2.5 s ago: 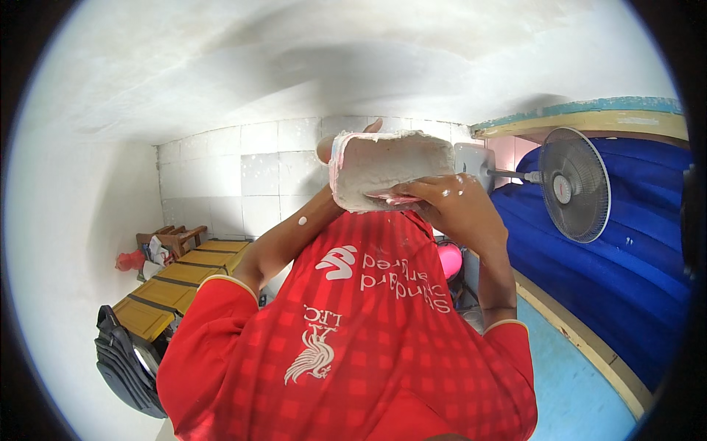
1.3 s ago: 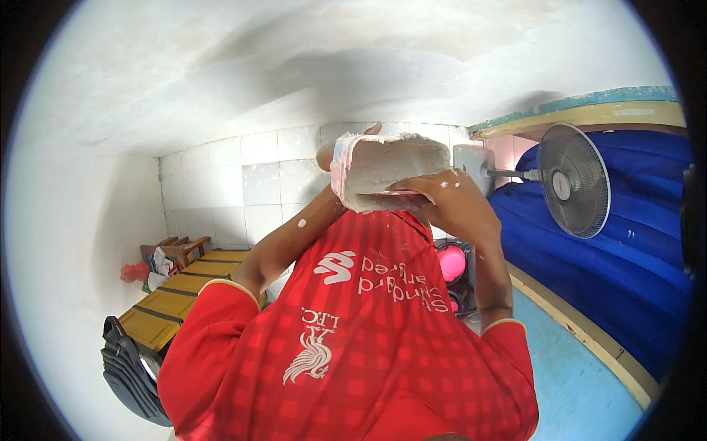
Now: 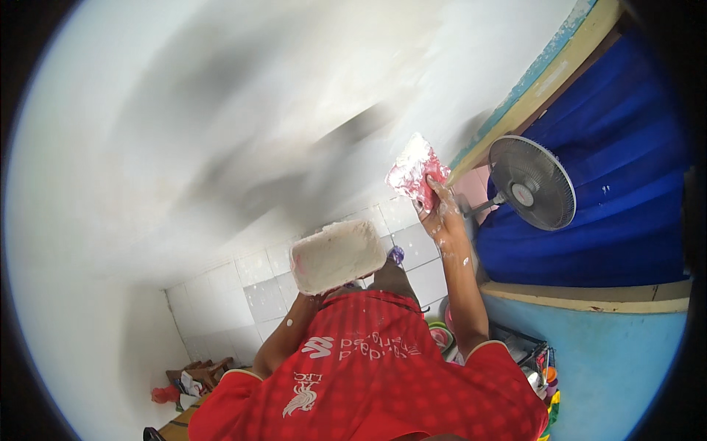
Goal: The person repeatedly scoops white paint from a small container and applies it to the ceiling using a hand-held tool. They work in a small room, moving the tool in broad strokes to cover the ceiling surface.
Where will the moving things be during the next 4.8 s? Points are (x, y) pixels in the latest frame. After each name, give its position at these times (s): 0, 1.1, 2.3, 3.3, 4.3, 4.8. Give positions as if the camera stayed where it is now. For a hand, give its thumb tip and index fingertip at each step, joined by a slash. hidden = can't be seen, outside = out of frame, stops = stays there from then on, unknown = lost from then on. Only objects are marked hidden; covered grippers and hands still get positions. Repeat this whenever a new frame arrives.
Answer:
rectangular plastic paint container: (338, 256) (313, 247) hidden hidden (298, 248) (294, 255)
red plastic putty scraper: (416, 172) (417, 98) (374, 100) (370, 94) (430, 77) (320, 146)
left hand: (322, 239)/(342, 229) (313, 248)/(327, 219) unknown
right hand: (431, 179)/(428, 173) (415, 109)/(417, 98) (380, 107)/(377, 96) (378, 107)/(371, 89) (425, 88)/(433, 76) (326, 155)/(321, 146)

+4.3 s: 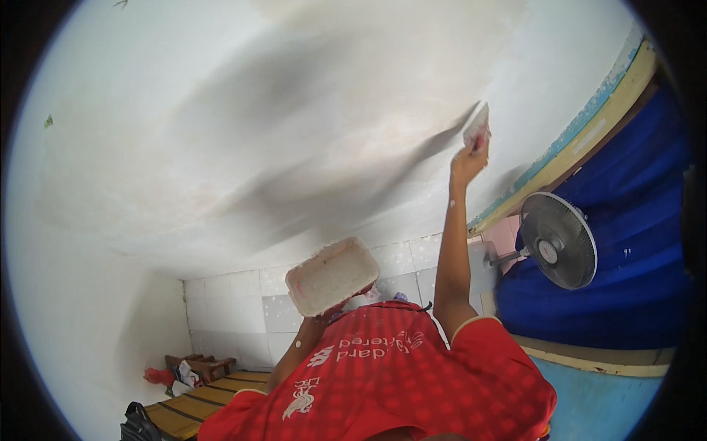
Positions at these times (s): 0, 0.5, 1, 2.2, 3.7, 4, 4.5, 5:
rectangular plastic paint container: (333, 277) (328, 282) (346, 283) (339, 288) (332, 285) (339, 283) (338, 286) (330, 291)
red plastic putty scraper: (477, 127) (366, 182) (422, 163) (453, 130) (427, 144) (408, 188) (383, 143) (443, 122)
left hand: (330, 273)/(345, 250) (325, 274)/(343, 255) (344, 274)/(360, 256) (363, 288)/(355, 261) (371, 287)/(355, 257) (342, 285)/(344, 259) (337, 283)/(344, 260) (342, 290)/(342, 264)
right hand: (471, 137)/(480, 126) (371, 191)/(367, 182) (427, 179)/(427, 159) (439, 147)/(452, 130) (424, 162)/(423, 141) (417, 195)/(414, 184) (383, 159)/(388, 142) (430, 136)/(436, 121)

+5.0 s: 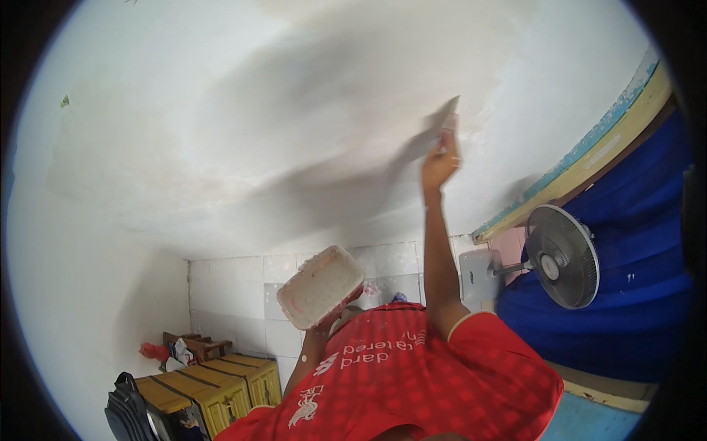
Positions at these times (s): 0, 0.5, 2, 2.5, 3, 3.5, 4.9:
rectangular plastic paint container: (320, 288) (320, 283) (390, 276) (403, 271) (395, 273) (371, 272) (340, 276)
red plastic putty scraper: (449, 126) (454, 147) (398, 287) (415, 288) (443, 248) (453, 213) (495, 156)
left hand: (332, 288)/(336, 263) (318, 277)/(332, 259) (372, 255)/(391, 241) (390, 249)/(409, 236) (381, 251)/(401, 244) (362, 254)/(382, 246) (330, 265)/(349, 251)
right hand: (434, 139)/(442, 124) (452, 158)/(454, 146) (406, 289)/(394, 287) (423, 285)/(414, 282) (450, 242)/(441, 232) (467, 218)/(462, 211) (488, 162)/(496, 155)

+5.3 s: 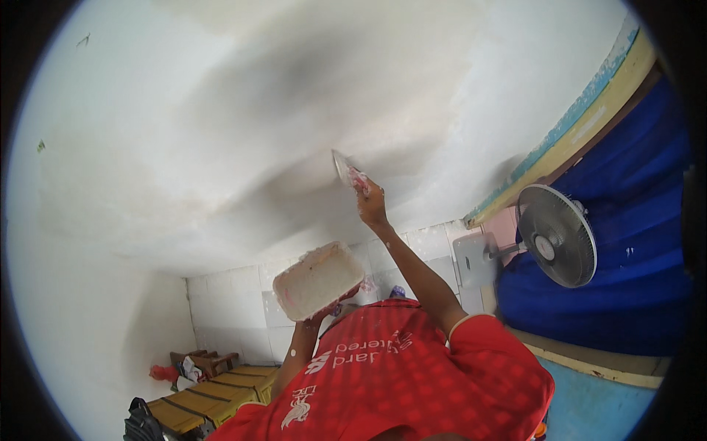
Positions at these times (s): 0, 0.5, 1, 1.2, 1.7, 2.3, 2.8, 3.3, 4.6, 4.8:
rectangular plastic paint container: (318, 281) (331, 273) (331, 274) (333, 273) (329, 277) (326, 277) (308, 284) (316, 281) (366, 287) (362, 285)
red plastic putty scraper: (349, 172) (430, 177) (437, 144) (409, 155) (405, 199) (423, 175) (384, 163) (453, 162) (361, 296) (362, 302)
left hand: (309, 272)/(329, 255) (317, 263)/(339, 246) (358, 277)/(349, 247) (348, 273)/(348, 246) (346, 280)/(341, 250) (348, 284)/(344, 253) (341, 292)/(332, 264) (344, 288)/(336, 259) (365, 285)/(362, 265) (355, 275)/(357, 261)
right hand: (360, 182)/(358, 170) (428, 187)/(429, 183) (443, 162)/(439, 142) (421, 174)/(413, 154) (411, 202)/(409, 191) (423, 183)/(427, 166) (375, 176)/(385, 158) (438, 166)/(448, 157) (374, 294)/(369, 289) (374, 296)/(369, 291)

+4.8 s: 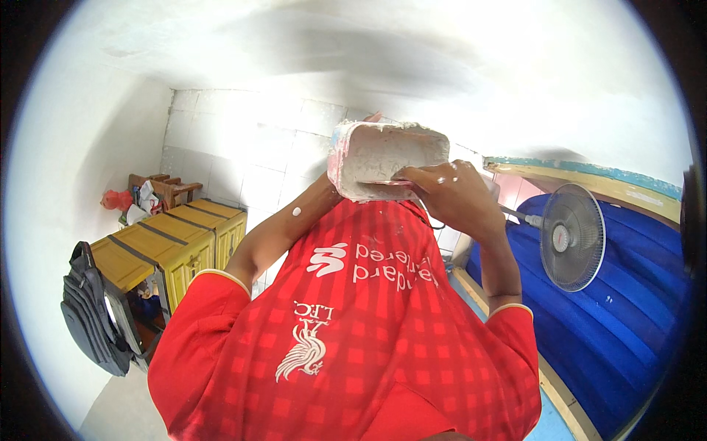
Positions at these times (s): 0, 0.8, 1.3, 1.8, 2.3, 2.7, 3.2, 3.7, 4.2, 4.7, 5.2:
rectangular plastic paint container: (388, 161) (385, 156) (370, 141) (370, 145) (371, 143) (376, 149) (376, 134) (377, 133) (376, 131) (375, 135) (372, 139)
red plastic putty scraper: (389, 182) (424, 179) (467, 141) (506, 138) (512, 138) (534, 139) (632, 95) (626, 34) (661, 96) outside (606, 71)
left hand: (387, 145)/(395, 129) (388, 147)/(395, 133) (381, 132)/(392, 117) (383, 144)/(393, 124) (390, 152)/(400, 128) (396, 155)/(407, 125) (384, 123)/(403, 117) (383, 128)/(399, 114) (381, 122)/(404, 113) (381, 128)/(400, 115) (390, 144)/(400, 121)
right hand: (408, 184)/(404, 174) (439, 183)/(435, 168) (482, 154)/(478, 142) (506, 150)/(509, 146) (514, 150)/(515, 144) (534, 153)/(535, 148) (627, 107)/(630, 101) unknown

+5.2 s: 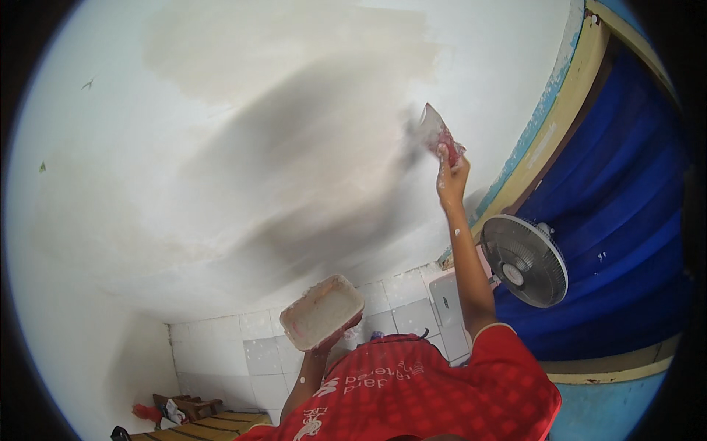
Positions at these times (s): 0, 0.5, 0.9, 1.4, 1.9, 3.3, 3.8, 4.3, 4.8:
rectangular plastic paint container: (321, 313) (321, 313) (319, 314) (328, 316) (342, 316) (349, 323) (324, 309) stops
red plastic putty scraper: (437, 132) (412, 150) (481, 92) (362, 206) (347, 332) (371, 303) (409, 228) (425, 112) (413, 165)
left hand: (335, 310)/(336, 289) (325, 309)/(335, 289) (311, 302)/(334, 288) (335, 307)/(339, 290) (334, 312)/(342, 297) (334, 307)/(342, 297) (342, 307)/(338, 286) (318, 298)/(335, 282) (307, 291)/(330, 279)
right hand: (439, 145)/(435, 134) (416, 167)/(407, 149) (473, 112)/(475, 99) (372, 211)/(371, 215) (359, 329)/(345, 327) (379, 294)/(371, 293) (422, 234)/(420, 226) (432, 134)/(424, 110) (425, 183)/(422, 166)

